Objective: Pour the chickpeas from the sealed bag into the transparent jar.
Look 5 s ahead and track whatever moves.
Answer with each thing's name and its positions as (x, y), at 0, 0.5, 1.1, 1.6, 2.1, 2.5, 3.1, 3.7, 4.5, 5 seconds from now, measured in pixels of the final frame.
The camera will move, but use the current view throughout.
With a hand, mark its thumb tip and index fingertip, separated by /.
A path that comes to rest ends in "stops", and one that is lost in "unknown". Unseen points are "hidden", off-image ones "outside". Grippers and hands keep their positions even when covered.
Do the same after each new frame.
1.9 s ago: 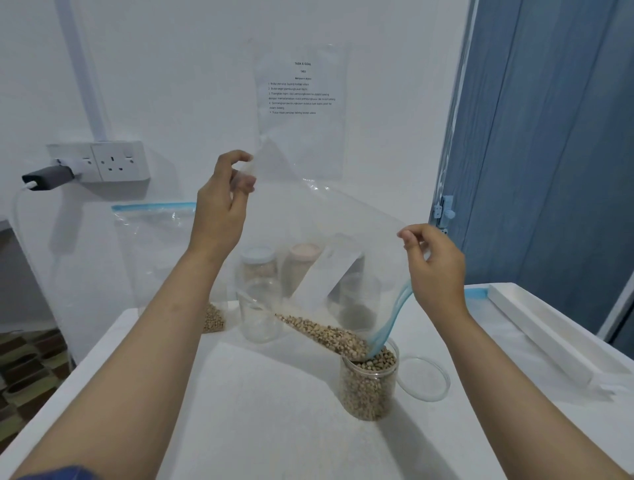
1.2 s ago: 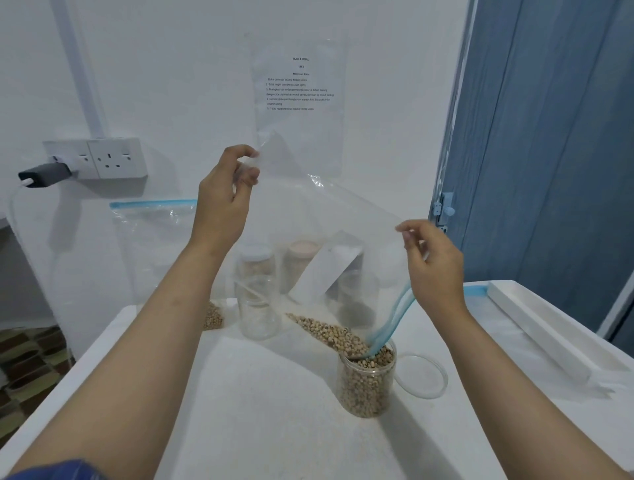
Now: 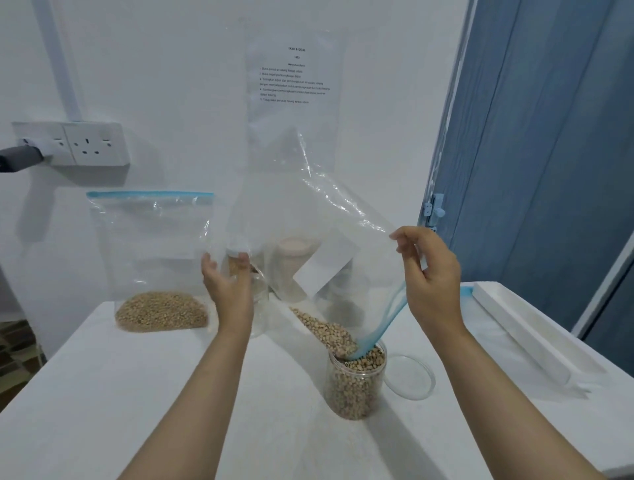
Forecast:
clear zip bag with blue seal and white label: (319, 257) (351, 272) (362, 278) (366, 276) (369, 273) (373, 270) (377, 269) (385, 271) (382, 283) (392, 297)
left hand: (243, 251)/(208, 252) (309, 274)/(282, 249) (308, 271)/(300, 245) (310, 267)/(307, 244) (312, 261)/(308, 238) (315, 255)/(312, 232) (318, 249)/(316, 225) (323, 247)/(320, 224) (327, 269)/(299, 244) (337, 302)/(340, 272)
right hand: (408, 242)/(392, 234) (422, 248)/(412, 233) (443, 260)/(439, 231) (447, 257)/(435, 246) (454, 255)/(442, 247) (459, 255)/(447, 247) (462, 257)/(451, 250) (470, 257)/(458, 250) (469, 253)/(458, 244) (471, 255)/(455, 245)

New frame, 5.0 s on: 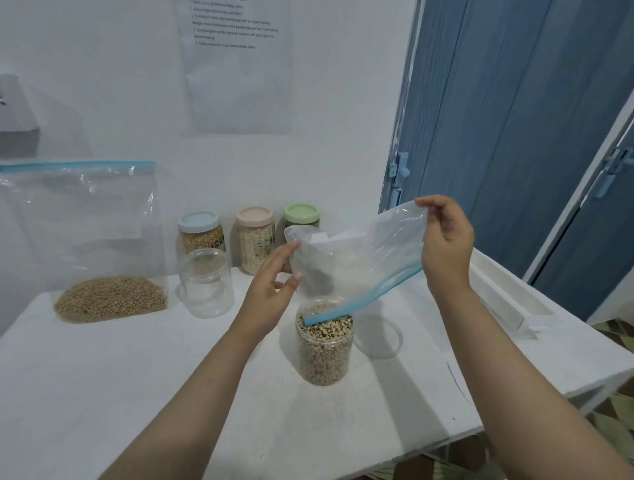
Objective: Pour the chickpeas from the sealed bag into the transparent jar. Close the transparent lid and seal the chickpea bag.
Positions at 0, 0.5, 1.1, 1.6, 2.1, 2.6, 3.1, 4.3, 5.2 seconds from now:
clear zip bag with blue seal and white label: (357, 262) (354, 243) (410, 249) (472, 306) (471, 290) (458, 295) (459, 292) (468, 292) (472, 291)
long white tray: (509, 291) (509, 291) (509, 291) (509, 291) (509, 291) (509, 291) (589, 254) outside (580, 275)
left hand: (300, 272)/(301, 240) (283, 226)/(276, 207) (316, 184)/(318, 184) (385, 235)/(386, 231) (417, 261)/(393, 243) (415, 275)/(395, 264) (440, 292)/(409, 277) (447, 311)/(421, 298) (452, 307)/(429, 293)
right hand: (435, 213)/(419, 204) (433, 232)/(427, 211) (515, 201)/(517, 169) (520, 250)/(512, 228) (482, 247)/(479, 252) (478, 247)/(482, 259) (476, 249)/(477, 245) (540, 271)/(526, 266) (529, 296)/(508, 290)

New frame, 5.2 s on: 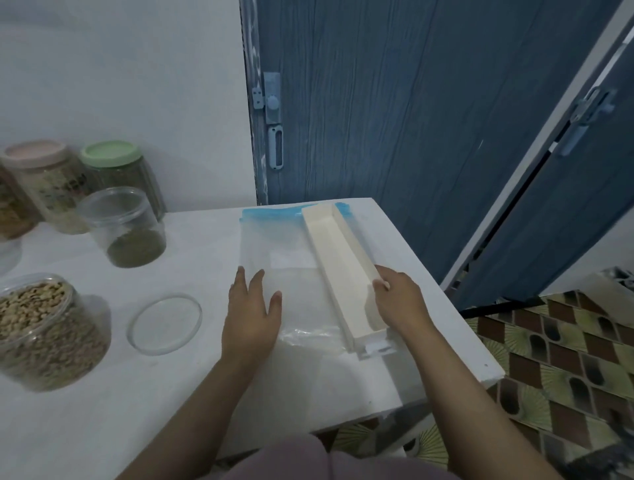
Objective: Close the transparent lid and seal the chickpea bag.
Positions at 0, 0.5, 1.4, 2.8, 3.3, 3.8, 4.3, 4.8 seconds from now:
clear zip bag with blue seal and white label: (295, 272) (297, 267) (291, 272) (330, 265) stops
transparent jar of beans: (45, 335) (45, 335) (45, 335) (55, 336) (45, 337) (59, 335) (42, 338) (47, 337)
transparent round lid: (164, 324) (164, 324) (164, 324) (6, 286) (12, 303) (36, 304) (27, 308) (28, 307)
long white tray: (347, 272) (350, 244) (343, 265) (379, 256) stops
left hand: (274, 290)/(259, 269) (258, 297)/(270, 277) (265, 293)/(255, 273) outside outside outside/(6, 275) (4, 370)/outside (0, 374)/(10, 274)
right hand: (383, 280)/(366, 270) (387, 262)/(371, 258) (351, 261)/(355, 241) outside outside/(35, 285) (56, 297)/(48, 271) (36, 295)/(63, 284) (36, 295)/(61, 276)

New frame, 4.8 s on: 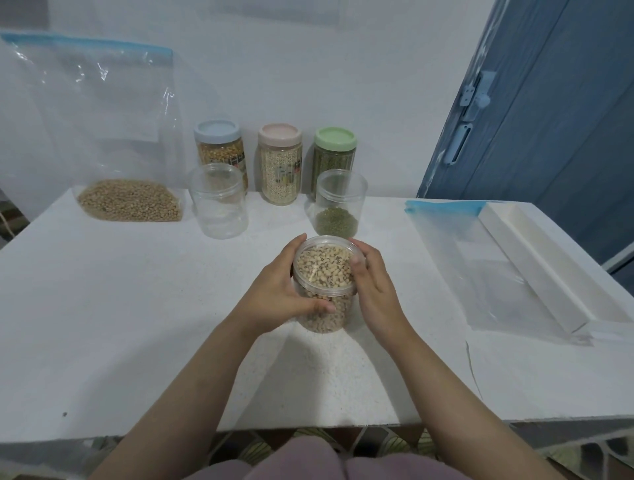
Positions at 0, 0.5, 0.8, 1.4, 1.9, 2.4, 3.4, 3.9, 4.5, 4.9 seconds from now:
transparent jar of beans: (326, 289) (325, 291) (323, 290) (325, 291) (324, 291) (312, 273) (276, 207) stops
transparent round lid: (328, 263) (328, 265) (326, 266) (327, 267) (327, 266) (313, 247) (276, 185) stops
empty transparent jar: (219, 202) (219, 202) (219, 202) (219, 202) (219, 202) (219, 202) (219, 202) (222, 204) (219, 227) (234, 271)
transparent round lid: (215, 178) (215, 178) (215, 178) (215, 178) (215, 178) (215, 178) (215, 178) (218, 180) (215, 203) (230, 246)
left hand: (337, 312)/(307, 234) (326, 309)/(314, 241) (319, 308)/(313, 237) (316, 308)/(318, 246) (329, 305)/(311, 238) (313, 283)/(290, 227) (258, 193)/(253, 183) (184, 166)/(180, 164) (185, 195)/(188, 184) (196, 252)/(197, 224)
right hand: (351, 254)/(344, 241) (335, 293)/(346, 250) (332, 295)/(344, 246) (336, 297)/(335, 238) (332, 298)/(339, 247) (323, 272)/(332, 224) (279, 196)/(301, 174) (225, 163)/(230, 159) (213, 199)/(227, 184) (229, 244)/(241, 220)

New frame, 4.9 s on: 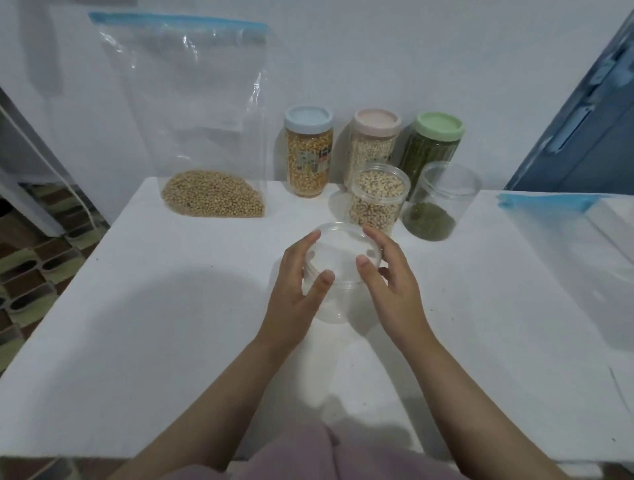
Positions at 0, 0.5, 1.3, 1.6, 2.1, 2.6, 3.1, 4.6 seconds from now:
empty transparent jar: (339, 277) (345, 282) (345, 282) (345, 282) (347, 283) (398, 298) (433, 307) (466, 309)
transparent round lid: (342, 251) (348, 257) (348, 258) (348, 259) (351, 259) (414, 274) (461, 286) (513, 290)
left hand: (334, 266)/(319, 231) (356, 297)/(328, 242) (347, 299)/(331, 248) (347, 299)/(331, 247) (352, 302)/(333, 248) (419, 318)/(381, 261) (464, 328)/(415, 268) (493, 315)/(436, 252)
right hand: (360, 255)/(363, 225) (356, 290)/(371, 241) (374, 275)/(388, 238) (388, 267)/(386, 240) (368, 284)/(399, 206) (426, 309)/(453, 218) (460, 330)/(463, 236) (539, 271)/(535, 258)

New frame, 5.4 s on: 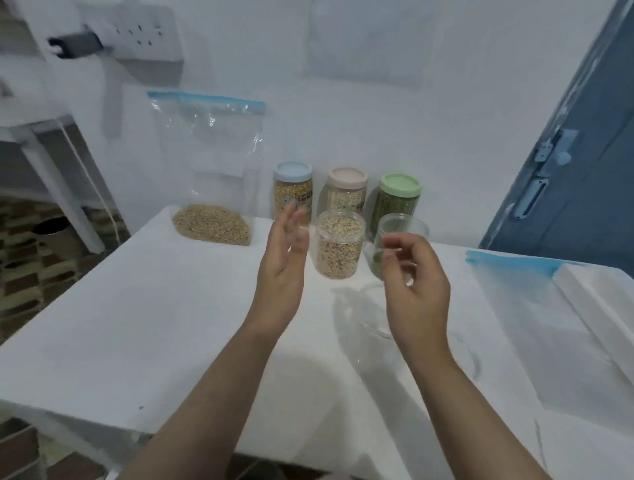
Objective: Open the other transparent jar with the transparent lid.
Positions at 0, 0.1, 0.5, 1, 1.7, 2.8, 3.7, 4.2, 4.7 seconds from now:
zip bag of tan chickpeas: (210, 170) (210, 170) (210, 170) (203, 168) (192, 177) (225, 269) (196, 284) (190, 277) (163, 260)
left hand: (302, 227)/(295, 200) (261, 194)/(255, 170) (153, 143)/(146, 137) (169, 169)/(171, 164) (142, 171)/(140, 174) (133, 144)/(137, 146) (204, 171)/(195, 177) (154, 150)/(141, 151) (58, 136)/(43, 138)
right hand: (387, 254)/(380, 240) (342, 213)/(336, 202) (238, 151)/(249, 146) (239, 170)/(248, 164) (261, 166)/(247, 163) (340, 174)/(366, 141) (223, 176)/(221, 169) (221, 169)/(221, 169) (258, 145)/(252, 142)

